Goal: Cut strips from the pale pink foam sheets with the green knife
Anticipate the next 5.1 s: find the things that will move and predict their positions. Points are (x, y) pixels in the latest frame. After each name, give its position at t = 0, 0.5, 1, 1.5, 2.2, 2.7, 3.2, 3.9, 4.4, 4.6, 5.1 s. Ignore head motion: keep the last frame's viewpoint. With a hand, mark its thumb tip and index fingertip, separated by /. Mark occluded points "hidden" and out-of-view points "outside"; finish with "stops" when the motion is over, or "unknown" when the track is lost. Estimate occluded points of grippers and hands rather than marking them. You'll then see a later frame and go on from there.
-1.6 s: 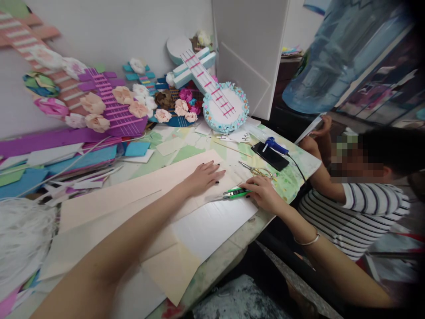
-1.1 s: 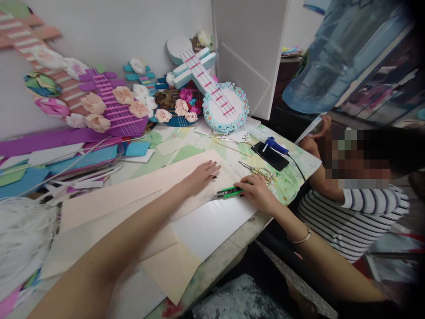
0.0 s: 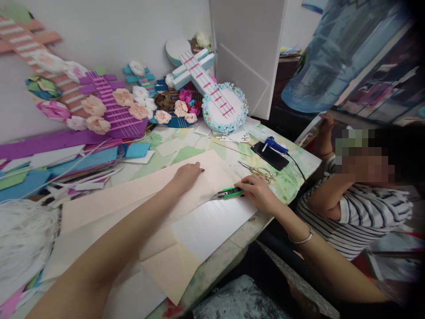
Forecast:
left hand: (202, 173)/(198, 169) (201, 171)/(198, 169) (211, 173)/(212, 165) (210, 173)/(212, 167) stops
right hand: (243, 190)/(234, 187) (243, 190)/(234, 186) (243, 191)/(234, 187) (245, 195)/(236, 190) (245, 195)/(235, 190) (247, 196)/(237, 191) (243, 196)/(234, 191) (242, 198)/(233, 193) (239, 198)/(230, 193) stops

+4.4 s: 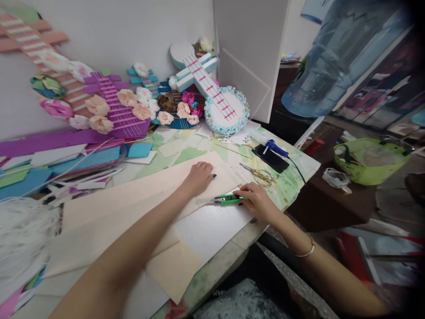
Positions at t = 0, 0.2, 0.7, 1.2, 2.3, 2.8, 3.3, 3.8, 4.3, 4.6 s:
green utility knife: (228, 200) (230, 200) (228, 202) (228, 203) (229, 205) (227, 204) (221, 202) (220, 203) (221, 202) (225, 200)
left hand: (214, 175)/(214, 170) (214, 175)/(214, 170) (214, 175)/(214, 170) (214, 174)/(213, 170) (214, 175)/(214, 171) (204, 169)/(206, 165) (191, 183)/(192, 176) (191, 183)/(192, 177) (189, 182)/(189, 176) (190, 184)/(192, 177)
right hand: (241, 200)/(233, 194) (243, 200)/(234, 194) (241, 202)/(233, 196) (241, 203)/(233, 198) (242, 205)/(233, 200) (240, 205)/(232, 199) (234, 201)/(225, 196) (233, 202)/(224, 198) (234, 200)/(225, 195) (237, 199)/(228, 194)

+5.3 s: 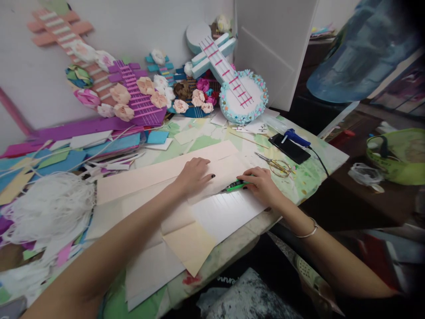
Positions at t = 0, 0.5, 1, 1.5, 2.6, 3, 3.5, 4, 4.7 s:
green utility knife: (236, 186) (232, 187) (234, 188) (230, 190) (232, 193) (229, 192) (229, 192) (230, 193) (225, 193)
right hand: (246, 182)/(237, 180) (243, 183)/(233, 180) (245, 185)/(235, 183) (240, 188)/(231, 184) (247, 190)/(236, 187) (242, 190)/(231, 187) (244, 191)/(233, 188) (244, 191)/(233, 188) (240, 190)/(229, 188)

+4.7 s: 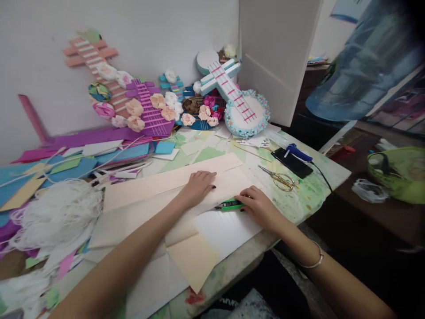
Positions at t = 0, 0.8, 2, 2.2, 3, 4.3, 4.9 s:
left hand: (211, 184)/(216, 175) (211, 183)/(215, 175) (203, 176)/(209, 171) (205, 177)/(211, 172) (210, 177)/(210, 172) stops
right hand: (244, 203)/(233, 200) (245, 203)/(233, 201) (242, 202)/(232, 198) (242, 202)/(232, 198) (239, 197)/(231, 195) (238, 197)/(227, 195) (241, 200)/(229, 198)

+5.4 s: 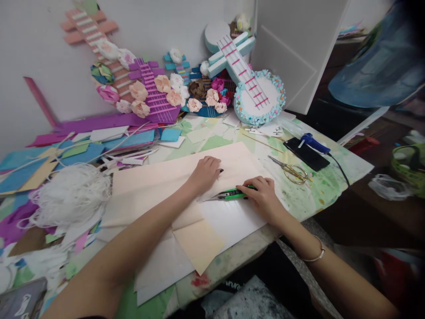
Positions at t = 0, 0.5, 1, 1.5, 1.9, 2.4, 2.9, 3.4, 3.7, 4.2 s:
green utility knife: (231, 194) (232, 195) (231, 196) (234, 195) (229, 197) (232, 198) (233, 202) (274, 187) stops
left hand: (220, 169)/(221, 164) (220, 169)/(221, 164) (220, 169)/(221, 164) (218, 167)/(220, 164) (218, 166)/(220, 164) (218, 166)/(220, 164) (218, 166)/(220, 164) (206, 167)/(206, 164) (204, 175)/(202, 171) (198, 175)/(199, 167)
right hand: (247, 191)/(236, 189) (247, 192)/(237, 189) (247, 192)/(237, 190) (251, 193)/(241, 190) (245, 193)/(234, 190) (248, 194)/(237, 191) (251, 198)/(238, 195) (287, 194)/(280, 184) stops

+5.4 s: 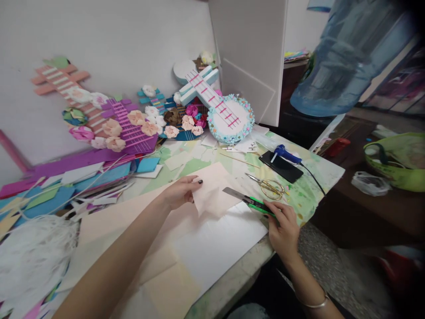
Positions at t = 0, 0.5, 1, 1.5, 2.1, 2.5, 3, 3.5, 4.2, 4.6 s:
green utility knife: (254, 203) (251, 204) (245, 208) (246, 206) (254, 208) stops
small pale pink sheet piece: (211, 194) (201, 206) (186, 238) (177, 249) (172, 260) (181, 272) (172, 291) stops
left hand: (206, 184)/(205, 186) (196, 198)/(200, 199) (180, 241)/(181, 240) (165, 252)/(168, 257) (147, 274)/(161, 272) (171, 255)/(179, 254) (200, 194)/(197, 192) (199, 194)/(194, 195) (200, 196)/(198, 195) (201, 195)/(199, 190)
right hand: (270, 212)/(263, 202) (268, 213)/(260, 202) (264, 214)/(251, 205) (262, 212)/(252, 202) (215, 237)/(204, 222) (218, 238)/(206, 222) (224, 229)/(220, 211) (225, 232)/(218, 215) stops

